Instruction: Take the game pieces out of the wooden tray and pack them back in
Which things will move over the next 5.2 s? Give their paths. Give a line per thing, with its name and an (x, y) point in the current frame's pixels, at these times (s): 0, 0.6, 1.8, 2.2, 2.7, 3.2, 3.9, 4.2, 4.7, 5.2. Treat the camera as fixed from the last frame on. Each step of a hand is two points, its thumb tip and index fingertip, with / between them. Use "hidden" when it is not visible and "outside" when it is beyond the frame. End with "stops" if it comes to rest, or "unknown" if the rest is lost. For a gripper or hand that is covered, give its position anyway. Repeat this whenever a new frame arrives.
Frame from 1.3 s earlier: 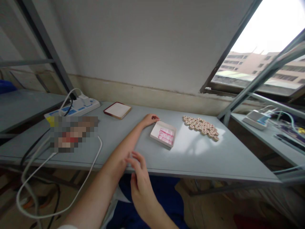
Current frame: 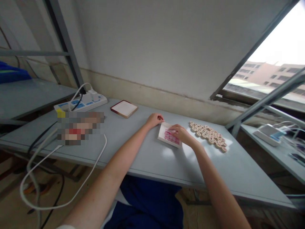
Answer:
white square box tray: (170, 135) (174, 130) (166, 125) (168, 126) stops
folded pink-printed game board sheet: (172, 137) (180, 130) (181, 130) (181, 135) (173, 126) (165, 122) (165, 121) (166, 122) (164, 123) (162, 125)
left hand: (164, 121)/(163, 120) (163, 122)/(164, 121) (156, 116)/(157, 115) (159, 113)/(160, 113) (174, 122)/(172, 122) (166, 115)/(165, 116) (163, 114)/(160, 108) (163, 119)/(163, 113) (160, 120)/(162, 118) (160, 120)/(161, 121)
right hand: (174, 132)/(169, 129) (181, 124)/(181, 123) (189, 126)/(188, 126) (184, 130)/(184, 130) (176, 123)/(176, 123) (174, 126)/(173, 122) (174, 125)/(177, 116) (175, 124)/(175, 122) (173, 125)/(171, 124) (168, 130)/(164, 126)

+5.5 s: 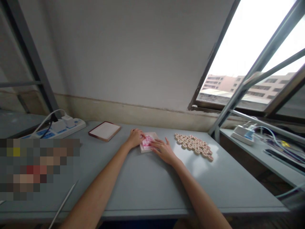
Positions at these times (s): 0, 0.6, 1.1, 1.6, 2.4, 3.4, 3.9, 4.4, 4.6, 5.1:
white square box tray: (149, 142) (149, 142) (149, 141) (149, 142) (157, 153) stops
folded pink-printed game board sheet: (147, 141) (147, 142) (147, 142) (149, 141) (157, 153) stops
round wooden chess piece: hidden hidden hidden hidden (179, 141) (154, 145) stops
round wooden chess piece: hidden hidden hidden hidden hidden hidden (177, 140) (164, 145) (160, 145) (156, 144)
left hand: (144, 138)/(146, 139) (144, 138)/(145, 138) (141, 137)/(143, 130) (143, 138)/(144, 133) (149, 139)/(151, 136) (154, 143)/(160, 139) (157, 142)/(157, 140) (152, 140)/(151, 142) stops
right hand: (152, 149)/(149, 145) (152, 151)/(149, 145) (153, 151)/(149, 145) (155, 148)/(151, 140) (176, 141)/(178, 140) (163, 143)/(160, 136) (176, 140)/(176, 137) (162, 148)/(160, 143) (160, 148)/(159, 144) (167, 143)/(167, 143)

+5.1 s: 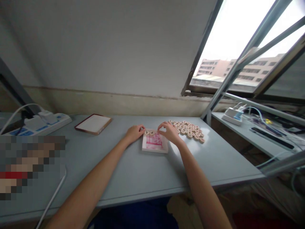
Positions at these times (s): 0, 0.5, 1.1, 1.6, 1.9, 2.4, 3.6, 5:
round wooden chess piece: hidden (174, 133) (153, 132) stops
round wooden chess piece: hidden hidden hidden hidden hidden (176, 132) (158, 134) (159, 134)
left hand: (146, 130)/(145, 131) (140, 128)/(140, 128) (143, 129)/(143, 129) (144, 128)/(143, 129) (144, 128)/(143, 128) (144, 129)/(143, 129) (144, 129)/(143, 129) (150, 137)/(149, 129)
right hand: (160, 131)/(160, 130) (175, 132)/(177, 131) (153, 134)/(153, 132) (153, 135)/(154, 132) (156, 134)/(157, 136) (176, 132)/(177, 129) (158, 134)/(158, 133) (173, 129)/(172, 128)

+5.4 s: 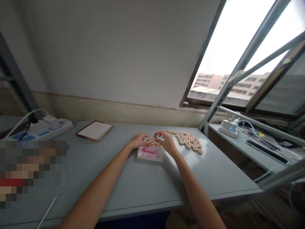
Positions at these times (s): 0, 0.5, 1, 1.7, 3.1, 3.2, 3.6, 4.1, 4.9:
round wooden chess piece: (155, 135) (144, 143) stops
round wooden chess piece: hidden hidden hidden (166, 133) (146, 144) stops
round wooden chess piece: hidden hidden hidden hidden (171, 134) (169, 133) (164, 138) (153, 145) (152, 145)
left hand: (149, 144)/(149, 136) (146, 134)/(148, 135) (145, 135)/(147, 134) stops
right hand: (156, 138)/(155, 135) (146, 146)/(147, 141) (158, 134)/(156, 133) (164, 134)/(166, 132) (173, 136)/(172, 133) (170, 135)/(169, 134) (165, 137)/(165, 138) (154, 149)/(153, 145) (168, 135)/(168, 135)

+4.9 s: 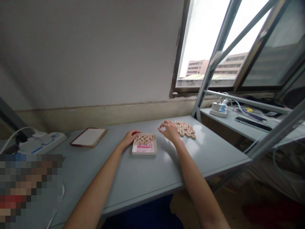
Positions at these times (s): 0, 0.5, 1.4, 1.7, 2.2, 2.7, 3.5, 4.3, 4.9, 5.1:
round wooden chess piece: hidden (166, 129) (153, 139) stops
right hand: (160, 129)/(161, 129) (165, 129)/(165, 130) (153, 143)/(154, 139) (153, 138)/(155, 138) (152, 144)/(152, 139) (153, 143)/(153, 138) (161, 132)/(159, 126) (154, 132)/(154, 125) (173, 131)/(174, 132) (167, 130)/(169, 131)

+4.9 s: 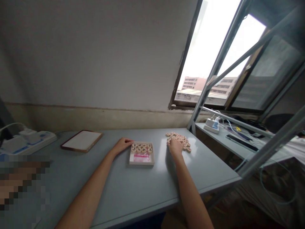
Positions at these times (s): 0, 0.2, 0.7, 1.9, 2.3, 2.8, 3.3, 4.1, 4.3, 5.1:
round wooden chess piece: (169, 143) (163, 143) (131, 152) stops
round wooden chess piece: hidden hidden hidden hidden (165, 144) (152, 138) (137, 149) (134, 151) stops
round wooden chess piece: hidden hidden hidden hidden hidden hidden hidden (167, 135) (162, 137) (143, 147)
left hand: (134, 142)/(135, 142) (134, 144)/(134, 143) (131, 141)/(133, 140) (129, 141)/(130, 139) (129, 141)/(130, 140) (128, 140)/(131, 140) (128, 140)/(131, 139) (128, 140)/(131, 139) (129, 140)/(131, 139) (131, 141)/(131, 139)
right hand: (169, 143)/(171, 143) (164, 140)/(166, 142) (130, 157)/(130, 150) (165, 143)/(164, 140) (165, 142)/(166, 137) (150, 141)/(151, 138) (138, 149)/(137, 152) (167, 136)/(166, 133) (163, 137)/(161, 137) (143, 147)/(143, 146)

